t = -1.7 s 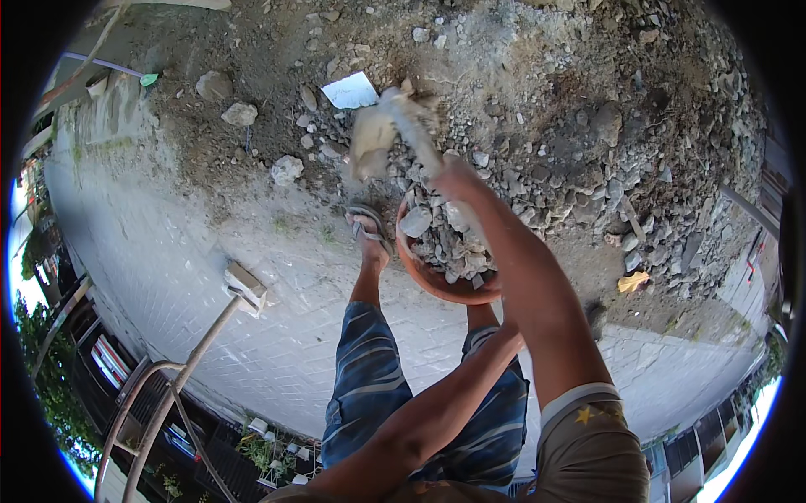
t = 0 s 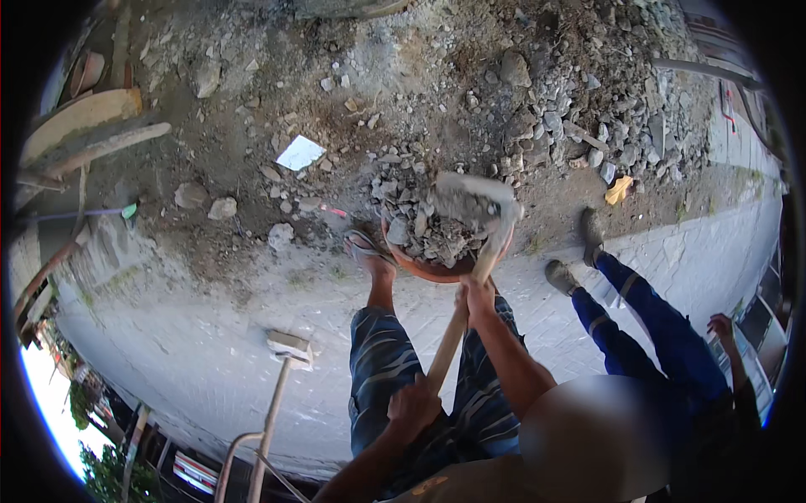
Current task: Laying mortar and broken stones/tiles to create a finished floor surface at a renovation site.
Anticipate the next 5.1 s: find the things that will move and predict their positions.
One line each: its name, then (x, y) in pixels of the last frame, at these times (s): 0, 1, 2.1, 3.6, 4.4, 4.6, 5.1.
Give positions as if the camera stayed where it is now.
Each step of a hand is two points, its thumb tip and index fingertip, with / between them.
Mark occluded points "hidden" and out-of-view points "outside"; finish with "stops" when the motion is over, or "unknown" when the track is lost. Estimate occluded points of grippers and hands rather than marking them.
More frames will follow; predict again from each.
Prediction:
wooden-handled hoe: (479, 277) (269, 316) (277, 306) (279, 299) (279, 299) hidden hidden
left hand: (433, 393)/(422, 386) (280, 374)/(279, 379) (260, 363)/(248, 358) (216, 332)/(207, 316) unknown
right hand: (464, 276)/(467, 280) (441, 338)/(443, 340) (422, 393)/(430, 383) (438, 395)/(440, 389) (436, 424)/(433, 421) (432, 428)/(424, 428) (458, 409)/(455, 404)

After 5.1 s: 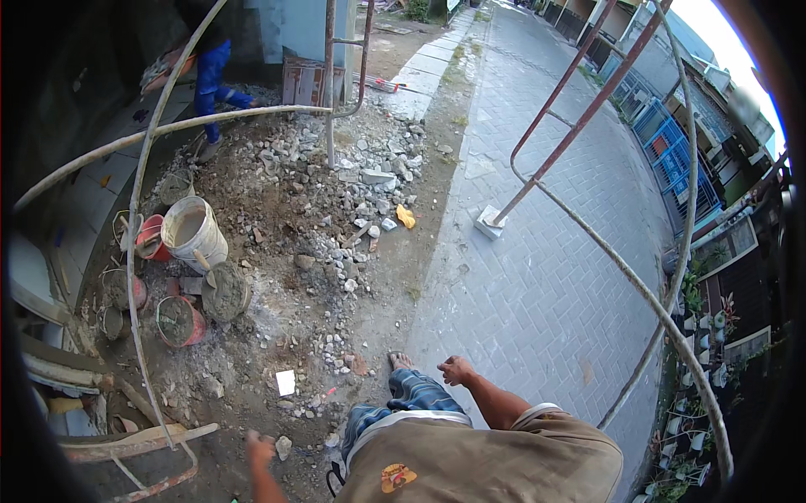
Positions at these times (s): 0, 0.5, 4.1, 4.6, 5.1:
left hand: (266, 443)/(253, 435) (349, 450)/(350, 454) unknown
right hand: (435, 368)/(440, 370) (445, 328)/(447, 330) unknown

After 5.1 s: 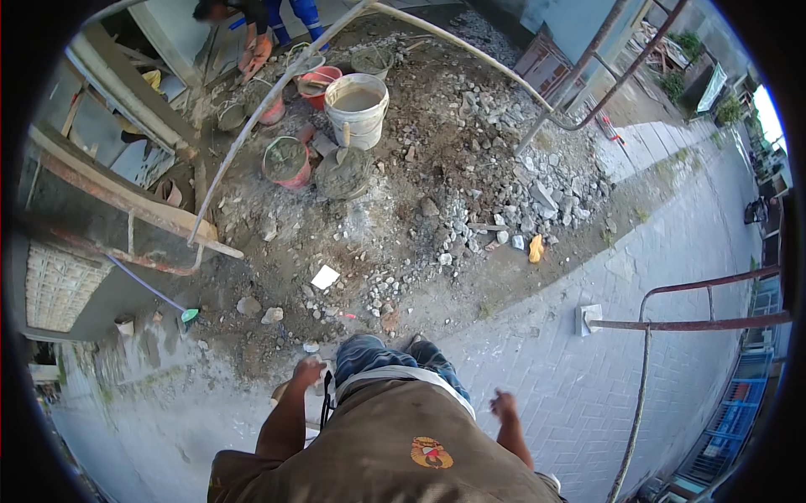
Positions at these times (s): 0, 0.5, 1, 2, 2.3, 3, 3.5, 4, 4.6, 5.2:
left hand: (328, 369)/(324, 367) (374, 292)/(367, 292) (390, 257)/(381, 261) (451, 296)/(443, 302) (444, 290)/(436, 296) (425, 338)/(424, 340) (433, 293)/(427, 298) (516, 226)/(508, 232) (571, 206)/(564, 209) (561, 111)/(557, 116)
right hand: (497, 392)/(497, 396) (527, 351)/(523, 358) (532, 344)/(525, 353) (577, 258)/(577, 266) (574, 225)/(571, 231) (556, 282)/(558, 292) (574, 285)/(573, 295) (615, 287)/(615, 298) (635, 236)/(635, 244) (612, 128)/(617, 133)

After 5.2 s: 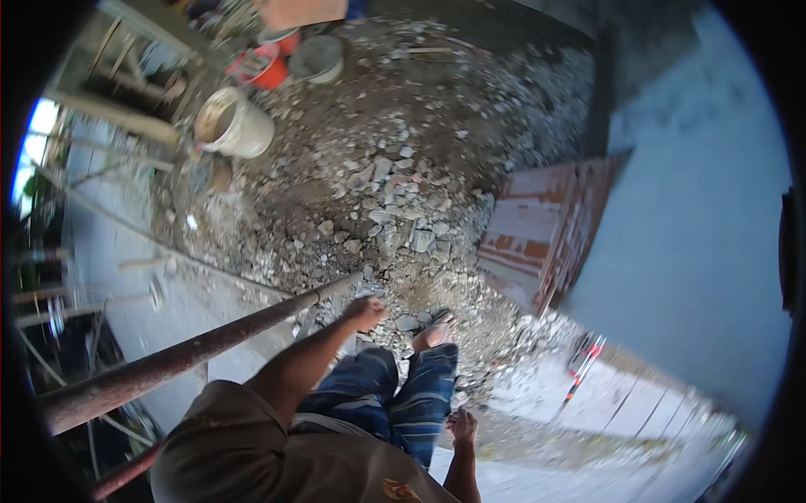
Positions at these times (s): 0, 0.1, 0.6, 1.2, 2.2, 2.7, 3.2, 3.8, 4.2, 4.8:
pale angular concrete chunk: hidden hidden hidden hidden outside outside outside outside (293, 4) outside
oblong tan stone: hidden hidden hidden hidden hidden (271, 0) (271, 0) (271, 0) outside outside
left hand: (386, 315)/(379, 311) (354, 292)/(346, 292) (339, 260)/(338, 276) (268, 154)/(272, 166) (273, 32)/(276, 41) (284, 22)/(287, 28) (271, 40)/(264, 51) (258, 15)/(252, 17) (252, 18)/(248, 18) (269, 11)/(266, 13)
right hand: (462, 406)/(454, 417) (490, 382)/(485, 394) (484, 221)/(490, 231) (318, 78)/(327, 86) outside outside outside outside (286, 2)/outside outside

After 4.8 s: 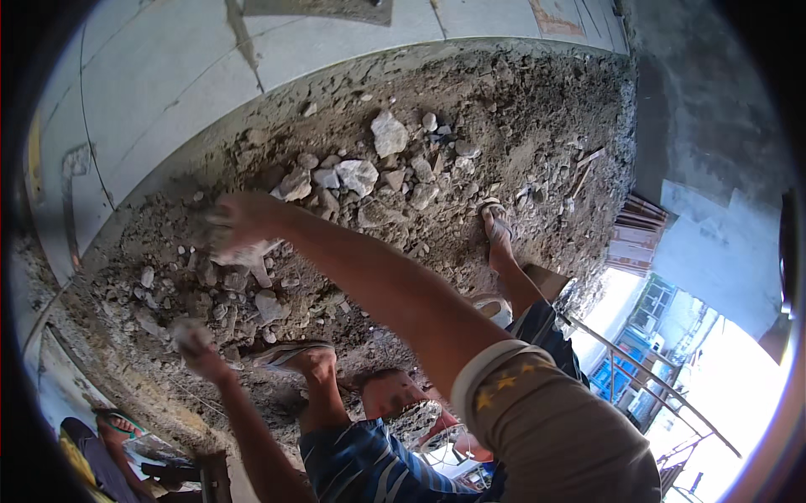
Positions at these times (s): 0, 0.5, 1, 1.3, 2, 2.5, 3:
squarish white stone: (186, 333) (419, 133) (441, 103) stops
oblong tan stone: (239, 249) (460, 149) (473, 123) stops
whitish-grey broken stone: (356, 176) (356, 176) (356, 176) (356, 176) (335, 156) (278, 182) (504, 215)
left hand: (194, 331)/(179, 334) (434, 153)/(392, 139) (448, 263)/(422, 254) (467, 314)/(445, 312) (301, 306)/(264, 297) (283, 321)/(256, 314) (308, 324)/(261, 329)
right hand: (226, 259)/(223, 218) (483, 147)/(494, 147) (580, 155)/(580, 160) (538, 169)/(539, 161) (312, 203)/(308, 164) (312, 199)/(316, 179) (533, 203)/(525, 192)

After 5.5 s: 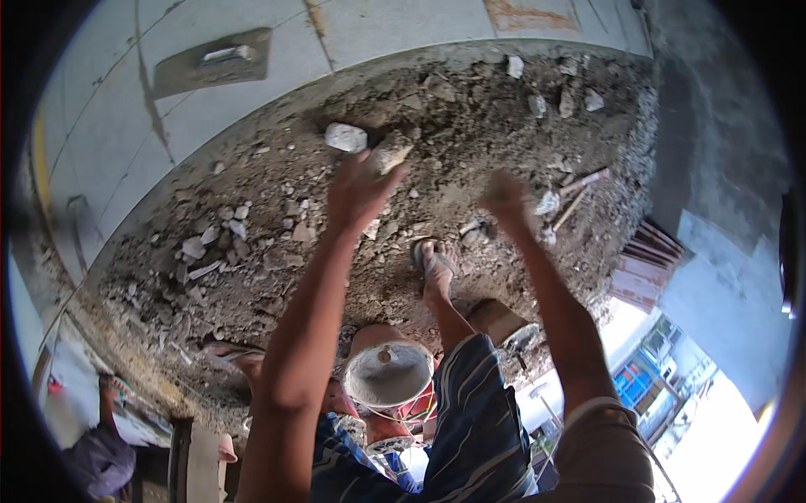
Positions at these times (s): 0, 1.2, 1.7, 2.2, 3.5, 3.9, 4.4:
rectangular steel trowel: (212, 62) (212, 62) (212, 62) (212, 62) (212, 62) (212, 62) (216, 118)
rough brown-grey rubble chunk: (138, 325) (138, 325) (141, 324) (156, 332) hidden hidden hidden
left hand: (407, 176)/(374, 157) (224, 371)/(229, 359) (196, 382)/(200, 363) (196, 373)/(193, 359) (409, 356)/(400, 350) (376, 352)/(365, 347) (298, 346)/(295, 330)
right hand: (482, 200)/(493, 173) (192, 313)/(178, 297) (159, 320)/(150, 311) (173, 318)/(156, 304) (562, 215)/(574, 206) (411, 188)/(419, 173) (261, 96)/(274, 74)

